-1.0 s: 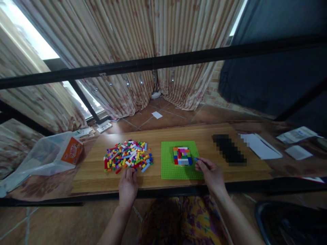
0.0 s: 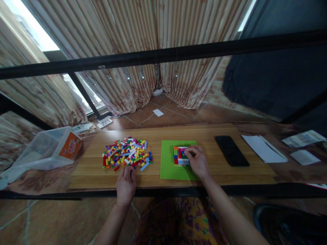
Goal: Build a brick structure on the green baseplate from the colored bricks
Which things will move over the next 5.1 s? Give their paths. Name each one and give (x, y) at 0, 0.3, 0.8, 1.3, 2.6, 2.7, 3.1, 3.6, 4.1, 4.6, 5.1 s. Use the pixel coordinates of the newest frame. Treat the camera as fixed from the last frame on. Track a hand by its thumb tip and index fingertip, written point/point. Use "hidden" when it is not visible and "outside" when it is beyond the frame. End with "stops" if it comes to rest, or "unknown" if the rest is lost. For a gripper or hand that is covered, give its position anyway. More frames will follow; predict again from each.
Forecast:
small blue brick: hidden hidden hidden (160, 172) (185, 153) (185, 153) (184, 153) (185, 154) hidden hidden hidden
left hand: (133, 171)/(135, 172) (133, 171)/(135, 172) (133, 171)/(134, 173) (158, 171)/(157, 175) (175, 175)/(176, 163) (175, 176)/(176, 163) (175, 176)/(176, 163) (175, 176)/(176, 164) (176, 178)/(176, 165) (177, 181)/(177, 167) (143, 173)/(144, 167)
right hand: (185, 151)/(185, 153) (185, 151)/(186, 151) (184, 149)/(185, 152) (182, 169)/(178, 165) (186, 153)/(185, 152) (186, 153)/(185, 152) (185, 153)/(185, 152) (185, 152)/(185, 152) (195, 150)/(194, 148) (200, 157)/(197, 156) (199, 158)/(195, 157)

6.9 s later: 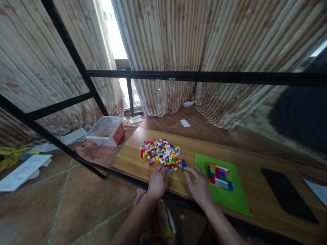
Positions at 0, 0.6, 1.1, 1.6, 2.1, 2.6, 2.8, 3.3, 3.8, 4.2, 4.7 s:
left hand: (167, 173)/(171, 172) (168, 172)/(171, 169) (168, 172)/(170, 170) (168, 172)/(170, 170) (168, 172)/(170, 171) (168, 173)/(171, 171) (168, 173)/(170, 171) (167, 172)/(170, 171) (167, 171)/(169, 164) (174, 160)/(175, 164) (178, 156)/(176, 161)
right hand: (187, 171)/(183, 169) (172, 149)/(172, 149) (178, 157)/(175, 153) (183, 162)/(179, 160) (168, 157)/(164, 154) (167, 158)/(165, 158) (173, 159)/(168, 157) (175, 159)/(172, 156) (177, 156)/(177, 155) (175, 161)/(175, 159) (176, 162)/(176, 161)

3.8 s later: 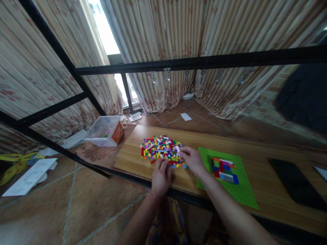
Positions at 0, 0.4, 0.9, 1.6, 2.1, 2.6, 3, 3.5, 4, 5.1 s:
long white brick: (178, 149) (176, 155) (178, 157) (225, 175) (253, 182) (250, 182) (225, 172) (221, 164) (221, 167) (220, 169)
left hand: (169, 168)/(170, 161) (175, 157)/(177, 161) (179, 153)/(177, 158) (174, 150)/(176, 153) (174, 151)/(174, 150) (184, 157)/(187, 154) (219, 173)/(222, 169) (216, 171)/(224, 167) (216, 173)/(223, 169) (218, 187)/(220, 172)
right hand: (178, 152)/(178, 151) (176, 158)/(176, 156) (177, 159)/(177, 158) (228, 179)/(225, 175) (256, 185)/(252, 183) (255, 187)/(252, 183) (232, 176)/(228, 178) (223, 167)/(219, 166) (228, 169)/(223, 166) (220, 163)/(223, 163)

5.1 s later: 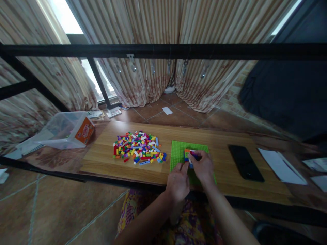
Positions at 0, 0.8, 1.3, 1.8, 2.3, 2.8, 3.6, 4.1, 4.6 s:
long white brick: hidden hidden hidden hidden (133, 145) (196, 180) (196, 186) (172, 179) (156, 165)
left hand: (187, 177)/(190, 163) (187, 178)/(191, 161) (159, 165)/(158, 151) (121, 147)/(124, 146) (135, 150)/(137, 152) (206, 191)/(201, 191) (202, 200)/(200, 202) (163, 187)/(164, 181) (142, 173)/(145, 169)
right hand: (190, 154)/(194, 153) (195, 155)/(195, 154) (213, 170)/(211, 168) (223, 200)/(221, 195) (213, 193)/(209, 189) (204, 190)/(195, 183) (201, 195)/(196, 190) (172, 182)/(169, 181) (158, 166)/(155, 167)

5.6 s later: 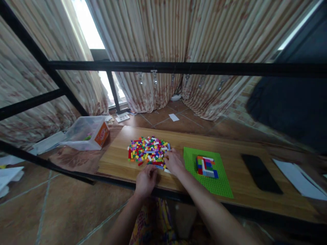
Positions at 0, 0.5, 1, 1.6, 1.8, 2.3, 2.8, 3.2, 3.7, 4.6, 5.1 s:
small yellow brick: hidden hidden (175, 160) (216, 162) (213, 161) (213, 161) (212, 161) (212, 161) hidden hidden hidden
right hand: (167, 158)/(165, 159) (166, 157)/(165, 157) (178, 162)/(175, 161) (220, 165)/(216, 163) (216, 163)/(212, 162) (216, 161)/(212, 161) (213, 158)/(212, 159) (213, 158)/(211, 159) (218, 160)/(212, 159) (220, 163)/(215, 160) (185, 164)/(180, 161)

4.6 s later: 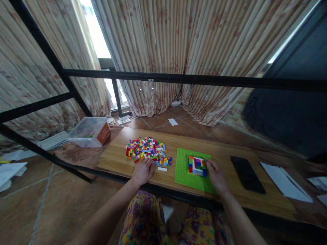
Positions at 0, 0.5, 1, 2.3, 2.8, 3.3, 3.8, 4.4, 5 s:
long white brick: (162, 169) (162, 169) (162, 169) (162, 169) (162, 169) (162, 169) (162, 169) (162, 173) (206, 164)
small green brick: hidden hidden (171, 159) (204, 158) (204, 157) hidden hidden hidden hidden
right hand: (208, 163)/(205, 161) (176, 162)/(172, 160) (172, 159)/(170, 158) (204, 161)/(201, 159) (203, 161)/(201, 161) (212, 161)/(211, 158) (167, 171)/(164, 170) (166, 174)/(164, 175) (209, 168)/(208, 167)

